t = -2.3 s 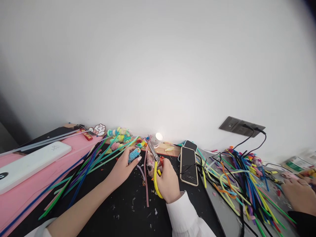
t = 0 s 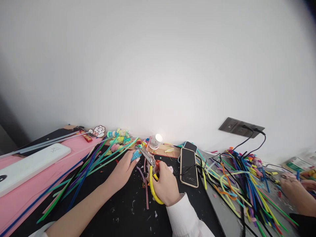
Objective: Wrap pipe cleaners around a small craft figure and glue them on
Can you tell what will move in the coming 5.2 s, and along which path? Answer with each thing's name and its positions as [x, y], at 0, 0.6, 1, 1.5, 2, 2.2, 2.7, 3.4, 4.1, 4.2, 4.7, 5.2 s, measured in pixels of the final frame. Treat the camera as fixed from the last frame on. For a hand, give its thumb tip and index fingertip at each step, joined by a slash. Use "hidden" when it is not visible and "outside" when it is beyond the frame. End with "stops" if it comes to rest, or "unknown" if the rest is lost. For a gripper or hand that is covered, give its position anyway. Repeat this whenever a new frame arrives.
scissors with yellow and red handles: [153, 163] [151, 168] [155, 162] [150, 168] [154, 163] [155, 161] [150, 167] [150, 167] [158, 160] [156, 161] [150, 167] [150, 168]
left hand: [138, 157]/[141, 153] [138, 158]/[140, 155] [138, 158]/[138, 155] [138, 159]/[139, 157] [139, 159]/[140, 153] [137, 157]/[140, 149] [135, 157]/[137, 153] [136, 158]/[136, 157] stops
right hand: [152, 174]/[156, 173] [153, 175]/[156, 179] [154, 172]/[157, 171] [152, 176]/[158, 180] [153, 172]/[157, 175] [153, 171]/[158, 169] [152, 176]/[158, 178] [153, 177]/[157, 180] [156, 168]/[159, 168] [154, 171]/[158, 170] [153, 177]/[156, 179] [153, 177]/[159, 180]

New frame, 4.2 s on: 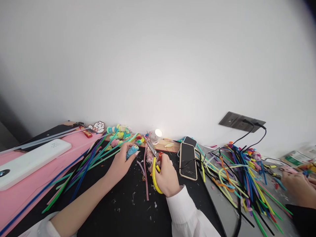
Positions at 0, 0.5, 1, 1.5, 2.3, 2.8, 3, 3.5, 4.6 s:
scissors with yellow and red handles: [156, 155] [150, 161] [149, 162] [149, 162] [149, 161] [150, 161] [150, 161] [154, 156] [150, 161]
left hand: [137, 152]/[134, 148] [137, 153]/[135, 149] [136, 153]/[135, 149] [136, 153]/[135, 149] [137, 154]/[138, 151] [137, 154]/[137, 153] [138, 154]/[137, 154] [138, 153]/[138, 149] [138, 154]/[139, 153]
right hand: [154, 164]/[157, 164] [152, 170]/[156, 172] [152, 170]/[158, 173] [152, 170]/[158, 174] [152, 169]/[154, 167] [154, 167]/[156, 170] [154, 167]/[156, 170] [154, 165]/[157, 162] [153, 169]/[157, 172]

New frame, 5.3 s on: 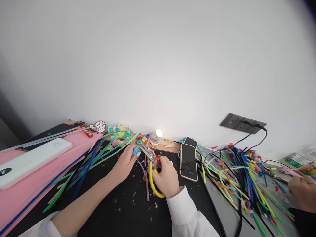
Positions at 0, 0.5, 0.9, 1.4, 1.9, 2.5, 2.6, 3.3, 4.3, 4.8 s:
scissors with yellow and red handles: [152, 159] [151, 161] [158, 155] [151, 161] [151, 161] [152, 159] [152, 160] [154, 157] [149, 162] [149, 162]
left hand: [138, 152]/[141, 149] [138, 152]/[140, 151] [139, 153]/[139, 149] [140, 154]/[139, 149] [140, 154]/[139, 151] [138, 152]/[141, 151] [138, 152]/[141, 152] [138, 151]/[140, 148] [134, 150]/[134, 146] [134, 149]/[134, 146]
right hand: [154, 166]/[156, 165] [154, 168]/[156, 170] [157, 162]/[160, 167] [153, 169]/[155, 169] [154, 168]/[157, 171] [150, 170]/[156, 168] [150, 170]/[156, 170] [155, 166]/[158, 170] [152, 172]/[159, 174] [151, 171]/[156, 174]

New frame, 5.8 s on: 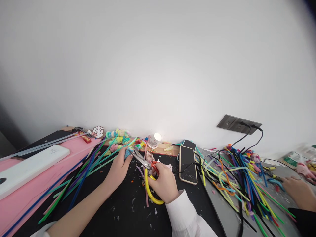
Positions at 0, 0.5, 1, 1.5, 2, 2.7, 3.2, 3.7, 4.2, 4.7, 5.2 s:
blue pipe-cleaner-wrapped craft figure: [128, 152] [128, 152] [129, 152] [129, 152] [130, 153] [133, 155] [134, 155] [134, 156] [134, 156] [134, 157] [129, 157]
scissors with yellow and red handles: [148, 166] [148, 166] [148, 166] [148, 166] [149, 164] [148, 165] [149, 166] [151, 160] [148, 164] [148, 165] [152, 151]
left hand: [131, 153]/[132, 150] [132, 153]/[132, 151] [132, 153]/[133, 153] [132, 153]/[133, 152] [134, 154]/[135, 152] [136, 157]/[137, 156] [136, 157]/[137, 159] [137, 156]/[138, 155] [137, 157]/[139, 157] [137, 158]/[138, 160] [134, 158]/[134, 157]
right hand: [151, 176]/[153, 174] [152, 175]/[155, 176] [153, 174]/[156, 177] [152, 175]/[155, 177] [150, 174]/[154, 172] [151, 174]/[154, 176] [152, 174]/[156, 177] [150, 172]/[155, 170] [150, 172]/[153, 170] [150, 173]/[154, 172] [159, 161]/[159, 160]

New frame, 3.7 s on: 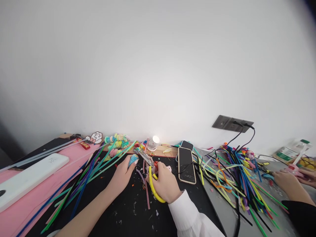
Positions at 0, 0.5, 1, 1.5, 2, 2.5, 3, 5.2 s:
blue pipe-cleaner-wrapped craft figure: [133, 159] [133, 160] [134, 161] [129, 161] [128, 162] [129, 154] [146, 150] [151, 163]
scissors with yellow and red handles: [151, 163] [148, 167] [148, 168] [150, 154] [125, 166] stops
left hand: [136, 160]/[138, 158] [136, 161]/[139, 160] [136, 162]/[138, 163] [133, 162]/[134, 160] [131, 163]/[131, 159] [130, 157]/[127, 144] [135, 159]/[136, 161] [151, 168]/[149, 160]
right hand: [150, 174]/[155, 172] [149, 174]/[153, 172] [150, 175]/[154, 174] [158, 164]/[158, 162] [133, 162]/[132, 162] [138, 149]/[133, 149] [149, 146]/[150, 149] [158, 162]/[156, 162]

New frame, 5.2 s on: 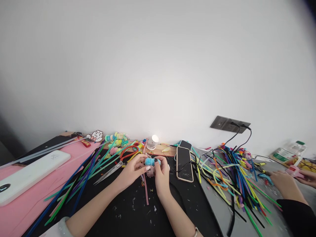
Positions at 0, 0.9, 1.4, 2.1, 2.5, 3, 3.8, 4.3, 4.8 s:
blue pipe-cleaner-wrapped craft figure: [150, 161] [131, 153] [125, 155] [133, 160] [136, 163] [137, 170] [138, 161] [138, 157] [143, 165]
long pink pipe cleaner: [145, 176] [145, 176] [144, 169] [140, 168] [136, 174] [165, 183] [184, 163] [177, 163] [177, 163]
left hand: [150, 166]/[149, 158] [131, 149]/[132, 151] [127, 148]/[129, 147] [139, 153]/[138, 154] [143, 168]/[143, 165] [142, 161]/[149, 163] [137, 153]/[138, 155] [139, 154]/[142, 154] [146, 168]/[144, 164]
right hand: [156, 160]/[155, 161] [151, 168]/[150, 173] [148, 180]/[146, 181] [142, 177]/[138, 179] [151, 166]/[146, 170] [162, 159]/[163, 166] [163, 160]/[161, 157] [169, 155]/[165, 155] [168, 156]/[165, 157]

